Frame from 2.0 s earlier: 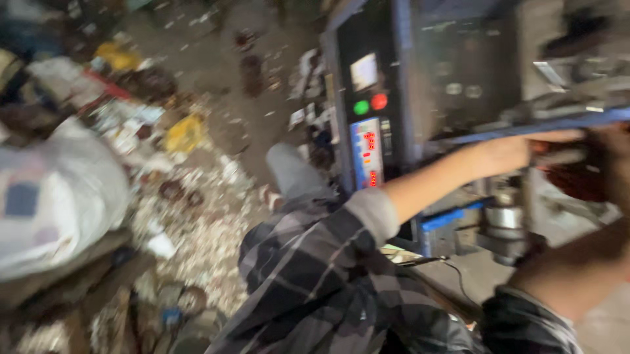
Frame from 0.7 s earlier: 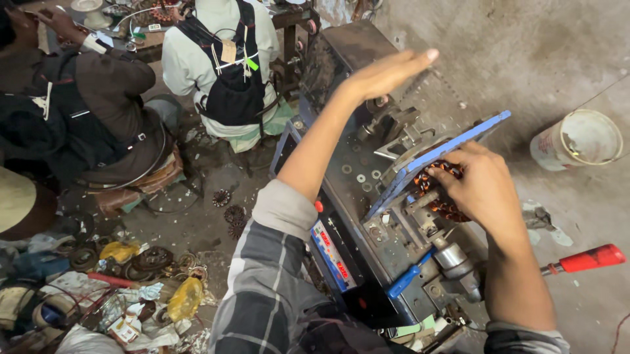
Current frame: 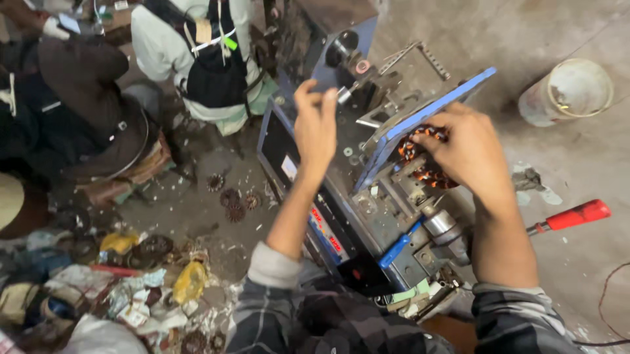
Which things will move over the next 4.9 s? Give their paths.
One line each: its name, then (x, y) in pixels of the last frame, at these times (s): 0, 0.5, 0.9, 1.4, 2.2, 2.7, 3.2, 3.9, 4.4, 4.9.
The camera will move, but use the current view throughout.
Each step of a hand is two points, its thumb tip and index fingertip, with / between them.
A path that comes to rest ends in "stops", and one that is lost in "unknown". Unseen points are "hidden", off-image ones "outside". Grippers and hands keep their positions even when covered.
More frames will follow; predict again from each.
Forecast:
copper-wound stator with shaft: (429, 157) (434, 152) (437, 173) (432, 201) (394, 257) (375, 256) (329, 272) (244, 236) (215, 192) (173, 154)
left hand: (331, 101)/(324, 98) (436, 163)/(408, 131) (435, 188)/(421, 152) (430, 219)/(411, 162) (385, 244)/(385, 212) (368, 261)/(360, 230) (331, 269)/(319, 245) (238, 233)/(217, 227) (203, 193)/(185, 181) (132, 180)/(116, 171)
right hand: (417, 140)/(418, 119) (423, 136)/(423, 116) (433, 169)/(448, 118) (453, 192)/(471, 169) (423, 200)/(419, 192) (419, 231)/(397, 221) (364, 236)/(347, 231) (289, 251)/(287, 248) (233, 206)/(226, 213) (183, 153)/(187, 160)

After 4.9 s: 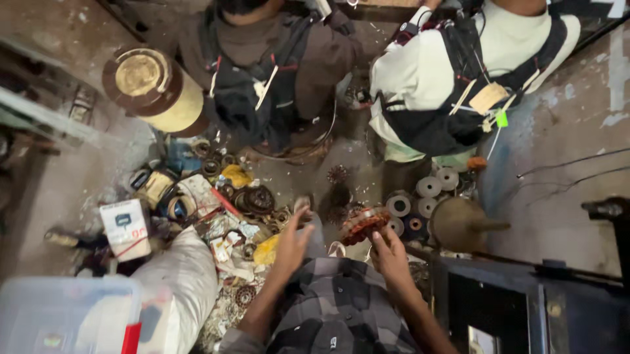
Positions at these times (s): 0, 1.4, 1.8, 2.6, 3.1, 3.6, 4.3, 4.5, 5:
copper-wound stator with shaft: (365, 224) outside hidden hidden hidden hidden hidden hidden hidden
stator with white slot insulation and shaft: (359, 216) (359, 216) (359, 216) (359, 216) (367, 219) (383, 245) (343, 302) (357, 332) outside
left hand: (316, 227)/(306, 205) (260, 147)/(263, 155) (276, 217)/(272, 217) (329, 248)/(335, 245) (340, 263)/(342, 262) (348, 228)/(354, 225) (355, 316)/(362, 311) outside/(379, 353) outside
right hand: (376, 233)/(374, 239) outside (352, 137)/(347, 136) (354, 219)/(351, 224) (356, 202)/(355, 201) (383, 247)/(376, 249) outside outside outside

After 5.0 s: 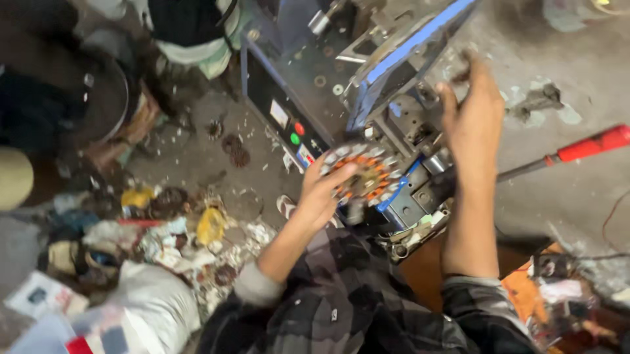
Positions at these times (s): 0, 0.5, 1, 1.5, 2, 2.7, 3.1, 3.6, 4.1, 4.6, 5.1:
stator with white slot insulation and shaft: (360, 177) (428, 124) (440, 111) (442, 93) (444, 96) (455, 78) (448, 74) (451, 71) (453, 71) (443, 75) (458, 71)
left hand: (349, 168)/(353, 153) (422, 133)/(419, 110) (436, 123)/(433, 96) (439, 97)/(432, 78) (433, 97)/(431, 67) (429, 71)/(443, 54) (414, 64)/(422, 54) (416, 60)/(424, 49) (417, 63)/(431, 49) (403, 104)/(424, 91) (319, 162)/(300, 151)
right hand: (443, 86)/(467, 61) (446, 158)/(446, 145) (454, 161)/(453, 145) (470, 146)/(463, 141) (442, 93)/(472, 47) (441, 68)/(464, 33) (433, 62)/(452, 24) (426, 57)/(451, 24) (426, 54)/(455, 14) (435, 56)/(461, 17) (458, 62)/(484, 44)

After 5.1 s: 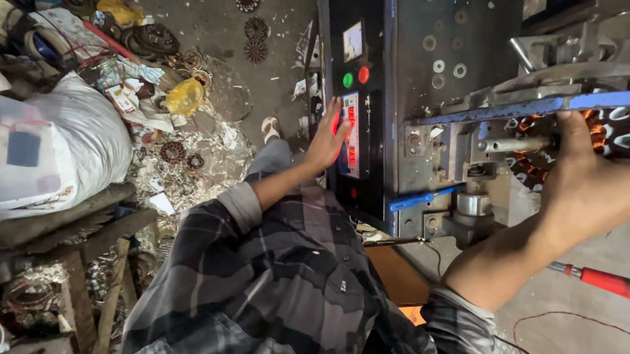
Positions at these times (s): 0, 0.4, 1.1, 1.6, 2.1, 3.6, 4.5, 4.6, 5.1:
stator with white slot insulation and shaft: (561, 143) (566, 142) (547, 141) (542, 149) (541, 151) (562, 135) (562, 135) (563, 135) (552, 131)
left hand: (350, 122)/(337, 97) (345, 114)/(337, 90) (518, 104)/(533, 96) (503, 126)/(522, 120) (485, 133)/(502, 132) (522, 112)/(542, 109) (519, 107)/(535, 104) (515, 110)/(533, 104) (501, 105)/(522, 100)
right hand: (565, 134)/(598, 134) (566, 129)/(622, 98) (559, 119)/(619, 96) (559, 129)/(616, 104) (559, 131)/(616, 107) (566, 120)/(622, 95) (565, 116)/(624, 100) (566, 113)/(621, 101) (555, 113)/(609, 99)

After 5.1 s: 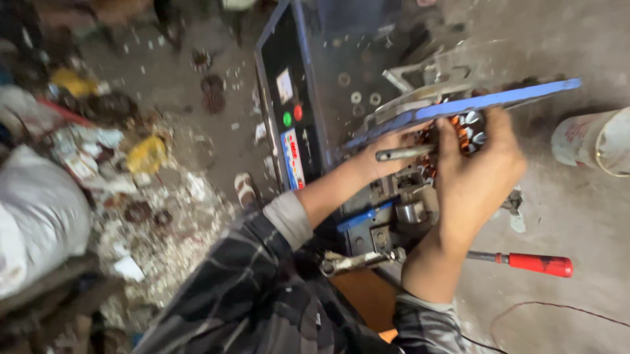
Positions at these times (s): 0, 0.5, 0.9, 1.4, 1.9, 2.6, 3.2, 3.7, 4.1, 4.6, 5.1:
stator with white slot insulation and shaft: (455, 138) (433, 135) (422, 131) (424, 128) (427, 130) (429, 130) (439, 126) (431, 127) (424, 128) stops
left hand: (417, 122)/(434, 116) (404, 117)/(417, 119) (391, 115)/(412, 117) (394, 114)/(412, 116) (399, 114)/(412, 117) (400, 113)/(415, 116) (410, 111)/(423, 112) (403, 110)/(416, 116) (400, 111)/(412, 110) (395, 112)/(413, 111) (391, 108)/(411, 110)
right hand: (443, 123)/(475, 107) (433, 125)/(467, 106) (429, 124)/(462, 108) (427, 121)/(457, 111) (429, 121)/(463, 105) (430, 119)/(461, 107) (436, 120)/(465, 109) (430, 120)/(463, 100) (427, 120)/(461, 106) stops

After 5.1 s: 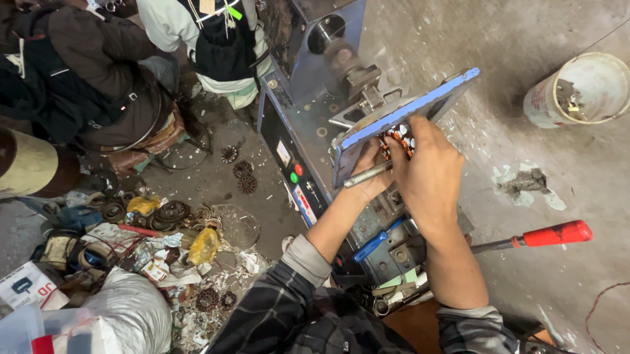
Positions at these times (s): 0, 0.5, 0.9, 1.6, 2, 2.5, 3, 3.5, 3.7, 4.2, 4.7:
stator with white slot insulation and shaft: (399, 146) (405, 147) (410, 154) (413, 152) (416, 152) (417, 151) (420, 149) (418, 146) (422, 144) (415, 146) (412, 147)
left hand: (374, 138)/(394, 133) (382, 147)/(399, 142) (390, 148)/(402, 144) (389, 147)/(401, 144) (393, 149)/(402, 144) (392, 147)/(403, 143) (396, 146)/(405, 145) (400, 151)/(408, 147) (406, 147)/(410, 144) (372, 188)/(400, 185) (284, 148)/(291, 139)
right hand: (389, 141)/(409, 119) (392, 142)/(413, 122) (396, 147)/(417, 124) (396, 145)/(419, 120) (395, 144)/(418, 117) (395, 142)/(418, 117) (396, 141)/(415, 114) (396, 140)/(417, 117) (397, 140)/(417, 117) (404, 137)/(426, 118) (399, 140)/(418, 121)

